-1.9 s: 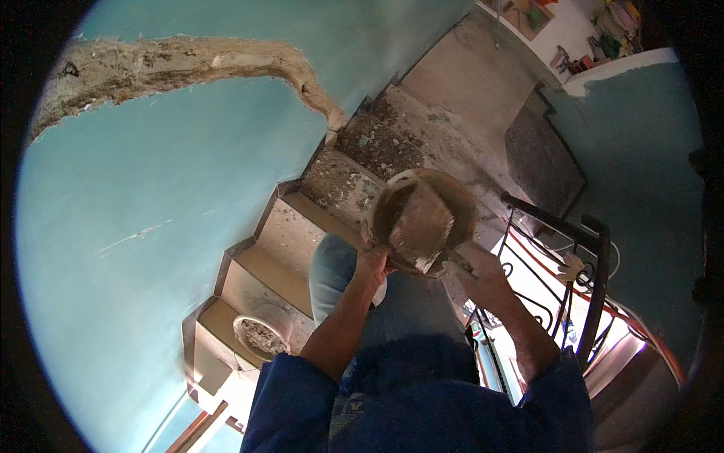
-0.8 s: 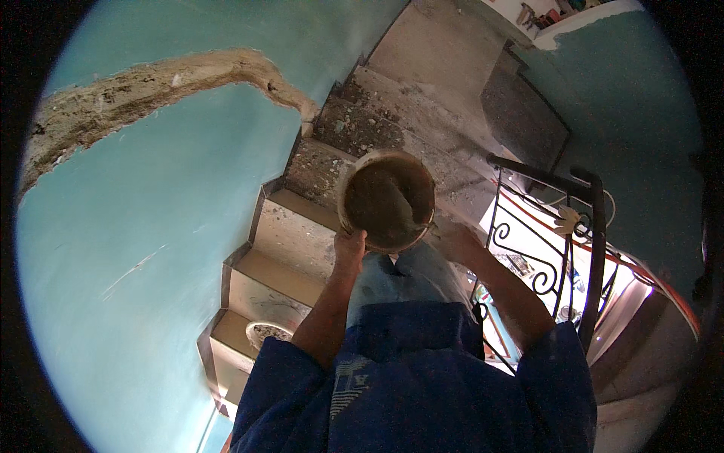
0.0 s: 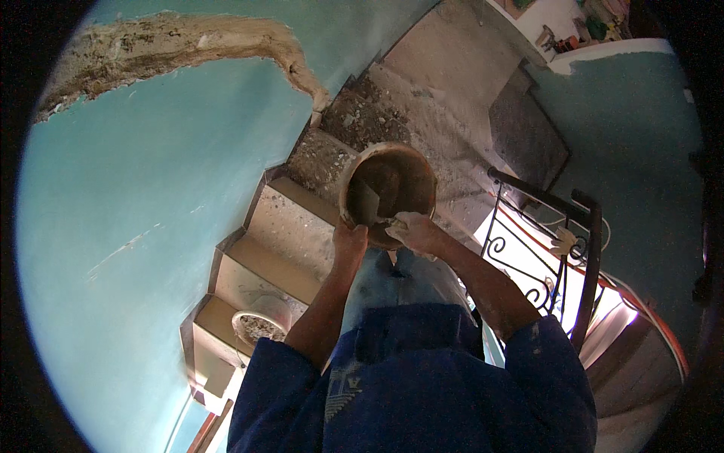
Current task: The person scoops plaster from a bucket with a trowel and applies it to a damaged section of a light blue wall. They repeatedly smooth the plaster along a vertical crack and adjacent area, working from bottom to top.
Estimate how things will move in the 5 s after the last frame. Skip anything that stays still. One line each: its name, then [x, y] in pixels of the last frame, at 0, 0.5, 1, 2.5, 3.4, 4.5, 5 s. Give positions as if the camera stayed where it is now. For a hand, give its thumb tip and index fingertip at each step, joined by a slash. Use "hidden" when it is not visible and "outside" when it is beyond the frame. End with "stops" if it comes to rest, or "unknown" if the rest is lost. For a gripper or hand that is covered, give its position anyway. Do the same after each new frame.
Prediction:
round plaster bucket: [388, 194] [346, 182] [325, 162] [347, 174] stops
metal trowel with wooden handle: [369, 207] [354, 166] [361, 101] [329, 106] [332, 109] [340, 100] [353, 130]
left hand: [364, 226]/[355, 211] [329, 217]/[327, 209] [326, 192]/[321, 189] [350, 202]/[347, 201] [351, 201]/[348, 201] [352, 198]/[349, 197] [352, 195]/[346, 193]
right hand: [388, 233]/[400, 232] [382, 193]/[383, 195] [377, 121]/[379, 122] [345, 124]/[347, 121] [345, 117]/[347, 121] [353, 106]/[353, 115] [377, 135]/[382, 139]

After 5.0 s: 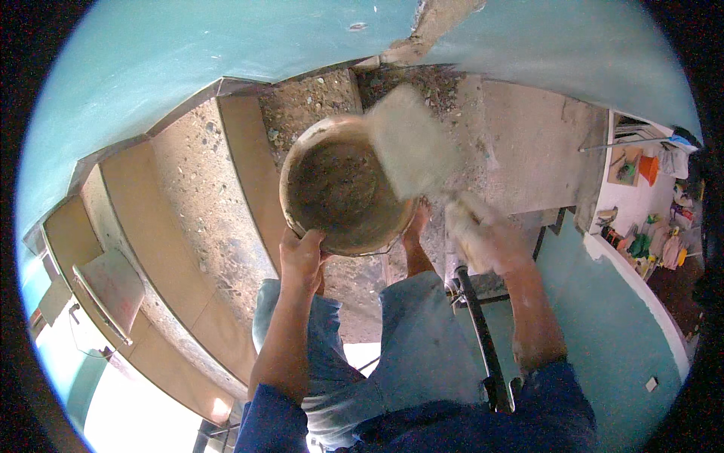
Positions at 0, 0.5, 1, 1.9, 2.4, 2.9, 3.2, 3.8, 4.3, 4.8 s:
round plaster bucket: [344, 186] [371, 188] [362, 191] [342, 182] [346, 181] [347, 183] [348, 183] [358, 180] [378, 184] [359, 179]
metal trowel with wooden handle: [419, 153] [364, 182] [395, 187] [390, 83] [475, 113] [477, 51] [476, 75] [391, 187] [396, 162] [434, 168]
left hand: [320, 228]/[314, 212] [334, 232]/[329, 211] [330, 235]/[328, 219] [318, 230]/[311, 213] [317, 229]/[313, 213] [317, 232]/[313, 218] [320, 232]/[315, 216] [327, 226]/[321, 208] [339, 229]/[329, 205] [320, 218]/[322, 206]
right hand: [447, 209]/[441, 211] [381, 222]/[386, 225] [415, 253]/[409, 239] [381, 146]/[399, 121] [472, 169]/[484, 146] [496, 102]/[504, 90] [474, 127]/[489, 116] [427, 238]/[426, 213] [432, 220]/[431, 190] [479, 217]/[480, 192]

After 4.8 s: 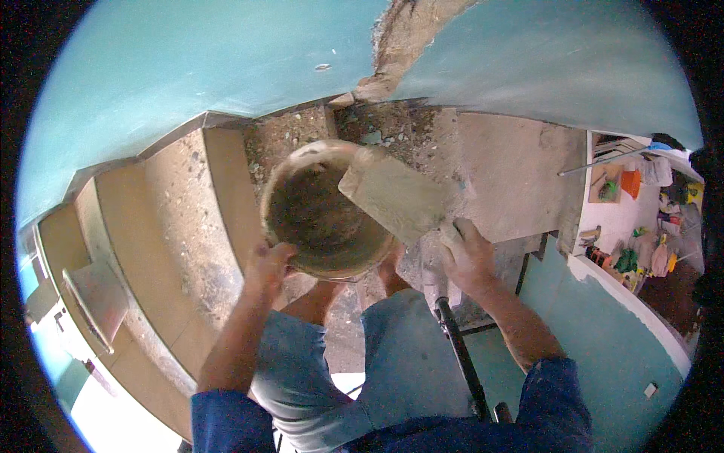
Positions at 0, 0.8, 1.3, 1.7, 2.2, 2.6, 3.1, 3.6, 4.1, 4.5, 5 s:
round plaster bucket: [328, 211] [297, 177] [292, 177] [293, 176] [294, 178] [303, 182] [308, 186] [296, 181] stops
metal trowel with wooden handle: [398, 198] [448, 108] [419, 115] [411, 101] [413, 114] [321, 153] [316, 156] [383, 140] [408, 91] [396, 104] [392, 113]
left hand: [291, 246]/[294, 235] [253, 208]/[254, 192] [252, 208]/[252, 194] [255, 209]/[253, 195] [259, 208]/[258, 195] [276, 207]/[270, 191] [280, 208]/[276, 196] [269, 210]/[268, 206] stops
right hand: [444, 244]/[443, 220] [447, 161]/[451, 146] [419, 153]/[426, 143] [415, 134]/[419, 125] [423, 164]/[429, 146] [368, 166]/[361, 148] [359, 168]/[352, 151] [412, 166]/[414, 153] [431, 124]/[435, 115] [410, 130]/[420, 123] [417, 144]/[426, 136]

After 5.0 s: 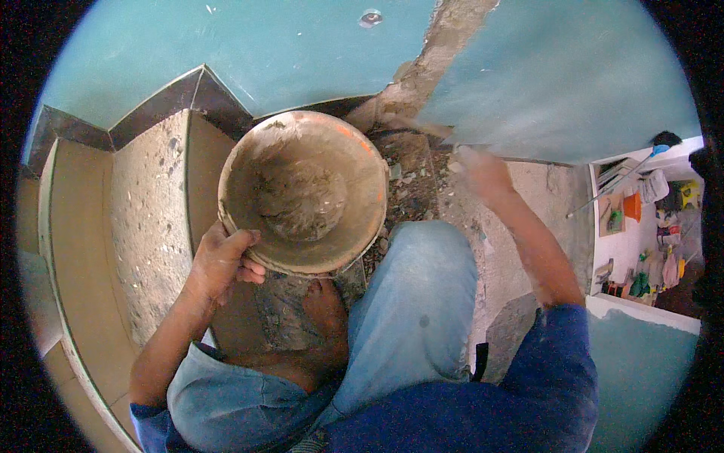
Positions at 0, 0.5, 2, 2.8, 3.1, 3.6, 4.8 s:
round plaster bucket: [302, 194] [303, 194] [325, 205] [306, 201] [292, 201] stops
metal trowel with wooden handle: [423, 129] [418, 137] [327, 166] [423, 98] [435, 120] [423, 113] [440, 110]
left hand: [253, 232]/[251, 232] [256, 232]/[254, 229] [282, 236]/[275, 220] [257, 242]/[257, 240] [237, 235]/[236, 232] [239, 237]/[237, 234] [238, 238]/[240, 239]
right hand: [454, 166]/[463, 156] [436, 169]/[443, 162] [393, 183]/[389, 162] [460, 129]/[463, 116] [461, 148]/[466, 135] [457, 146]/[463, 140] [469, 160]/[469, 144]

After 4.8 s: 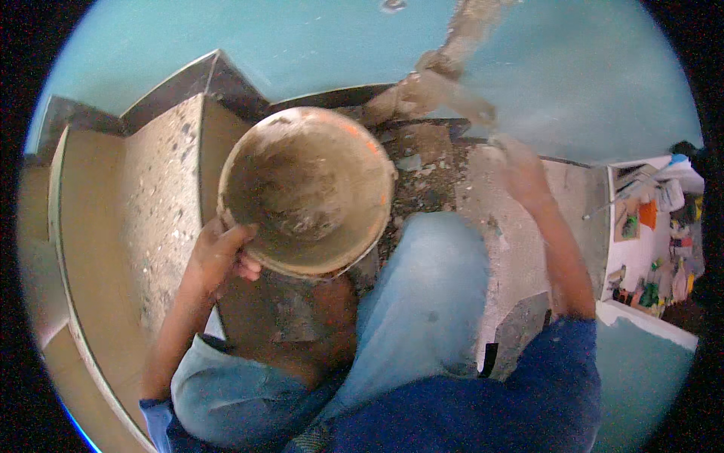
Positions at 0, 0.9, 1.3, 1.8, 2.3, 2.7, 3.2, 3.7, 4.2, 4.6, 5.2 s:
round plaster bucket: [305, 193] [316, 196] [315, 192] [316, 190] [315, 192] [314, 193] [324, 198] [333, 202] [306, 198] stops
metal trowel with wooden handle: [462, 102] [360, 151] [512, 85] [510, 92] [500, 82] [456, 98] [336, 157] [329, 173] [458, 138] [431, 128] [429, 121]
left hand: [250, 226]/[252, 227] [270, 226]/[269, 232] [266, 225]/[266, 227] [267, 224]/[268, 225] [264, 226]/[265, 225] [264, 226]/[265, 226] [282, 226]/[274, 222] [287, 229]/[282, 225] [253, 234]/[255, 234] [248, 238]/[247, 235] [248, 235]/[248, 234]
right hand: [490, 155]/[491, 139] [434, 173]/[434, 155] [529, 148]/[535, 135] [511, 149]/[515, 145] [520, 136]/[528, 134] [491, 167]/[497, 159] [396, 169]/[392, 156] [396, 174]/[384, 157] [494, 175]/[503, 155] [452, 163]/[457, 159] [450, 153]/[458, 149]

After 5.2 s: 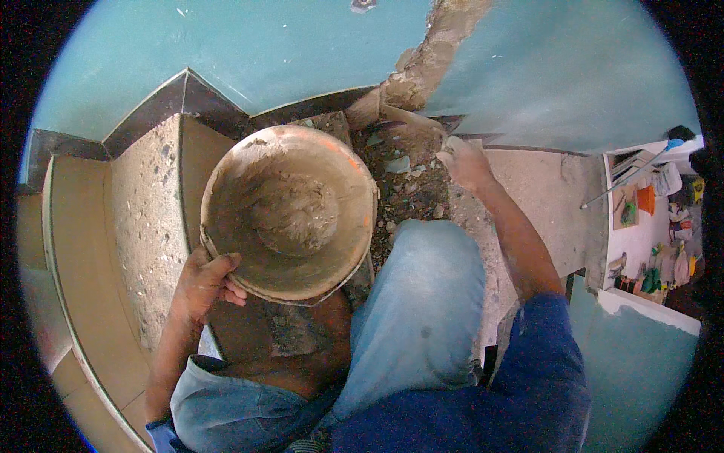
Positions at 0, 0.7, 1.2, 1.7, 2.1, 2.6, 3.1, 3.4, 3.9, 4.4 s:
round plaster bucket: [290, 214] [296, 217] [302, 218] [303, 221] [300, 218] [296, 215] [299, 212] [299, 213] [306, 216] [307, 219]
metal trowel with wooden handle: [416, 121] [361, 198] [332, 200] [307, 180] [331, 173] [493, 50] [511, 30] [538, 16] [358, 189] [313, 180]
left hand: [234, 255]/[235, 253] [252, 252]/[248, 256] [261, 252]/[257, 252] [264, 253]/[259, 250] [256, 254]/[253, 252] [253, 253]/[252, 252] [255, 250]/[256, 248] [253, 249]/[254, 249] [264, 245]/[261, 246] [269, 249]/[261, 237]
right hand: [440, 153]/[448, 148] [441, 190]/[433, 175] [389, 193]/[380, 183] [372, 192]/[364, 171] [406, 192]/[410, 172] [520, 111]/[524, 109] [550, 96]/[557, 93] [574, 94]/[578, 87] [435, 194]/[437, 181] [369, 186]/[370, 174]

